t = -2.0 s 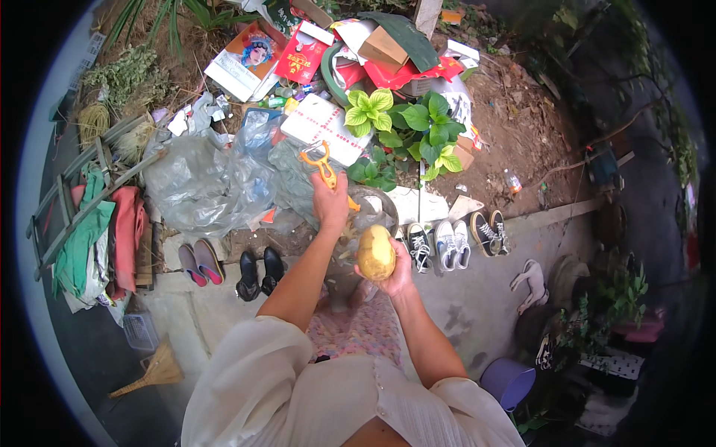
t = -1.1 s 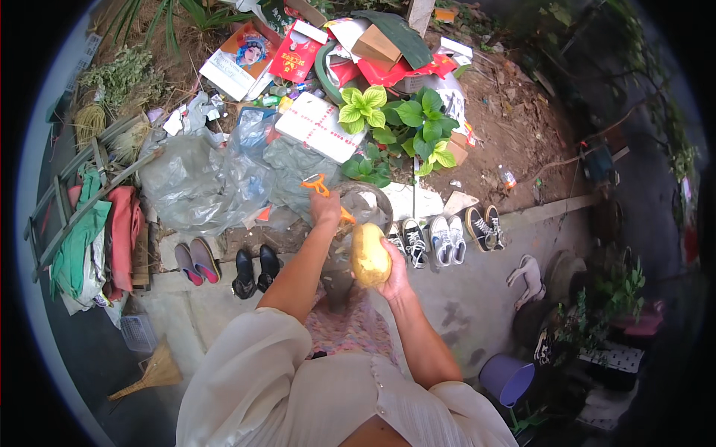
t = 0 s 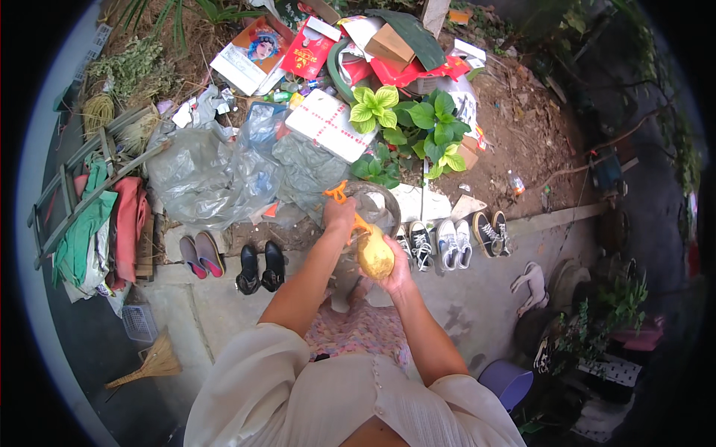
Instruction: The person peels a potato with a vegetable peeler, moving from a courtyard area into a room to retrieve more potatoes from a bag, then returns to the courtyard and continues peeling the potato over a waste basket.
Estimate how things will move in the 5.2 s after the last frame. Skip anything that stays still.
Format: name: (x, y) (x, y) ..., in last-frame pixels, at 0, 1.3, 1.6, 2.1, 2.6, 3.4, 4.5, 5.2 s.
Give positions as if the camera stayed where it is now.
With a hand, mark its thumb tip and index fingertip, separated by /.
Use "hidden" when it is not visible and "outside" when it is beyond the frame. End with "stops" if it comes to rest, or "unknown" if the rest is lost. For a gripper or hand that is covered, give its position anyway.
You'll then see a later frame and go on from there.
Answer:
orange vegetable peeler: (348, 210) (348, 206) (336, 211) (352, 226) (326, 211) (334, 212) (350, 214) (353, 219)
left hand: (355, 198)/(349, 202) (347, 193)/(344, 200) (343, 197)/(335, 200) (358, 214)/(353, 214) (329, 197)/(326, 203) (337, 201)/(331, 206) (351, 201)/(348, 206) (359, 207)/(351, 207)
right hand: (389, 232)/(368, 232) (365, 257)/(376, 230) (360, 258)/(372, 231) (387, 234)/(368, 230) (387, 241)/(364, 240) (381, 242)/(358, 245) (392, 243)/(366, 245) (391, 227)/(367, 225)

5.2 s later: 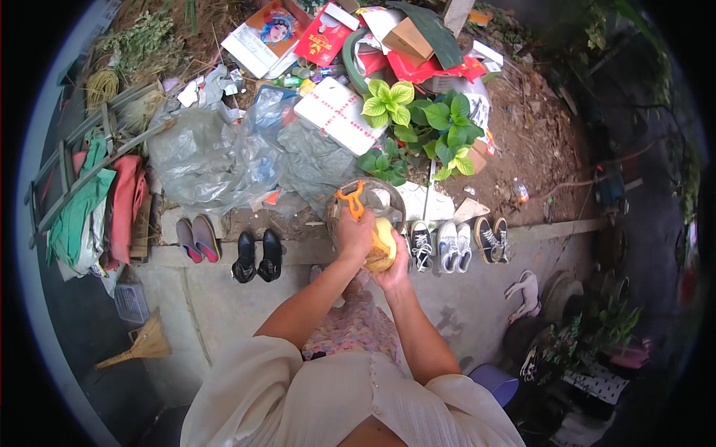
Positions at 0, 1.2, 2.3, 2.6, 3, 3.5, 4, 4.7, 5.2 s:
orange vegetable peeler: (359, 217) (366, 201) (368, 217) (342, 188) (363, 206) (352, 228) (346, 227) (339, 210) (340, 208)
large yellow potato: (379, 247) (383, 257) (382, 252) (384, 258) (384, 253) (376, 249) (392, 240) (371, 268) (374, 270)
left hand: (367, 206)/(358, 204) (371, 188)/(363, 194) (375, 209)/(366, 210) (348, 176)/(339, 181) (366, 196)/(356, 197) (370, 220)/(370, 218) (361, 216)/(359, 214) (348, 196)/(346, 200) (346, 194)/(344, 199)
right hand: (398, 228)/(373, 224) (385, 256)/(380, 243) (402, 235)/(379, 230) (405, 243)/(379, 237) (405, 240)/(381, 232) (389, 243)/(380, 235) (403, 234)/(399, 221) (368, 266)/(374, 244) (383, 266)/(372, 250)

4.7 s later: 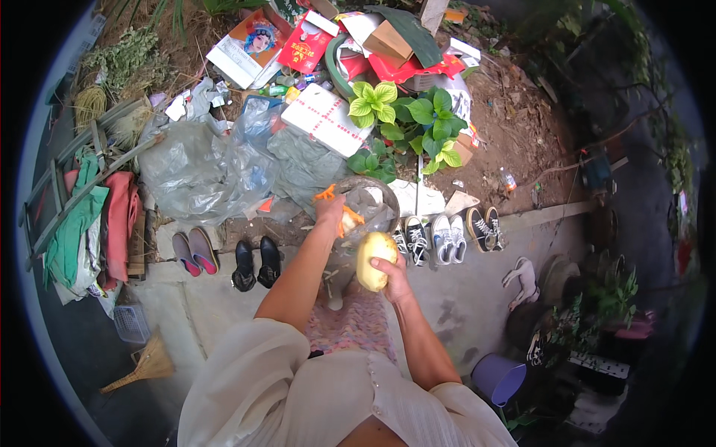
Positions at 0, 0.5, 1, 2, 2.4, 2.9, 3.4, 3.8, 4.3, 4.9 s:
orange vegetable peeler: (339, 208) (340, 206) (358, 204) (352, 221) (352, 209) (355, 204) (361, 212) (348, 209) (362, 223) (341, 190)
left hand: (347, 193)/(346, 198) (345, 192)/(343, 198) (360, 194)/(354, 194) (355, 205)/(359, 208) (360, 198)/(361, 199) (359, 192)/(356, 197) (368, 198)/(365, 197) (357, 198)/(356, 202) (362, 209)/(359, 210) (345, 174)/(336, 178)
right hand: (373, 258)/(377, 237) (388, 257)/(376, 243) (369, 261)/(374, 238) (379, 243)/(374, 231) (376, 252)/(375, 232) (383, 265)/(378, 239) (385, 256)/(376, 232) (385, 269)/(390, 230) (374, 265)/(373, 237) (397, 260)/(387, 239)

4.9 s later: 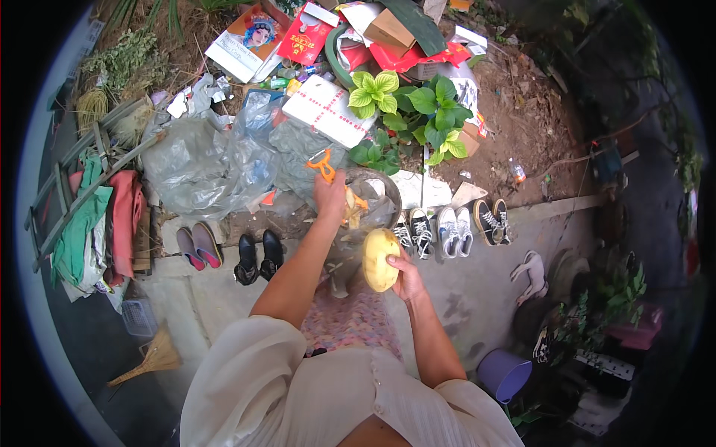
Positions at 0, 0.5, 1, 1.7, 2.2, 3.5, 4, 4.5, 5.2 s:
orange vegetable peeler: (337, 183) (354, 164) (360, 209) (349, 190) (359, 199) (357, 204) (347, 188) (341, 180) (377, 205)
large yellow potato: (380, 259) (390, 258) (373, 262) (381, 265) (376, 260) (383, 253) (373, 263) (380, 258) (395, 247)
left hand: (340, 167)/(332, 172) (362, 167)/(348, 162) (371, 197)/(364, 193) (358, 183)/(352, 180) (369, 189)/(361, 186) (362, 187)/(361, 187) (362, 184)/(353, 181) (352, 172)/(341, 173) (377, 185)/(371, 185)
right hand: (392, 257)/(383, 234) (397, 253)/(381, 239) (375, 256)/(368, 231) (388, 266)/(372, 240) (375, 262)/(374, 232) (395, 247)/(387, 225) (370, 263)/(372, 236) (380, 249)/(376, 233) (416, 222)/(389, 220)

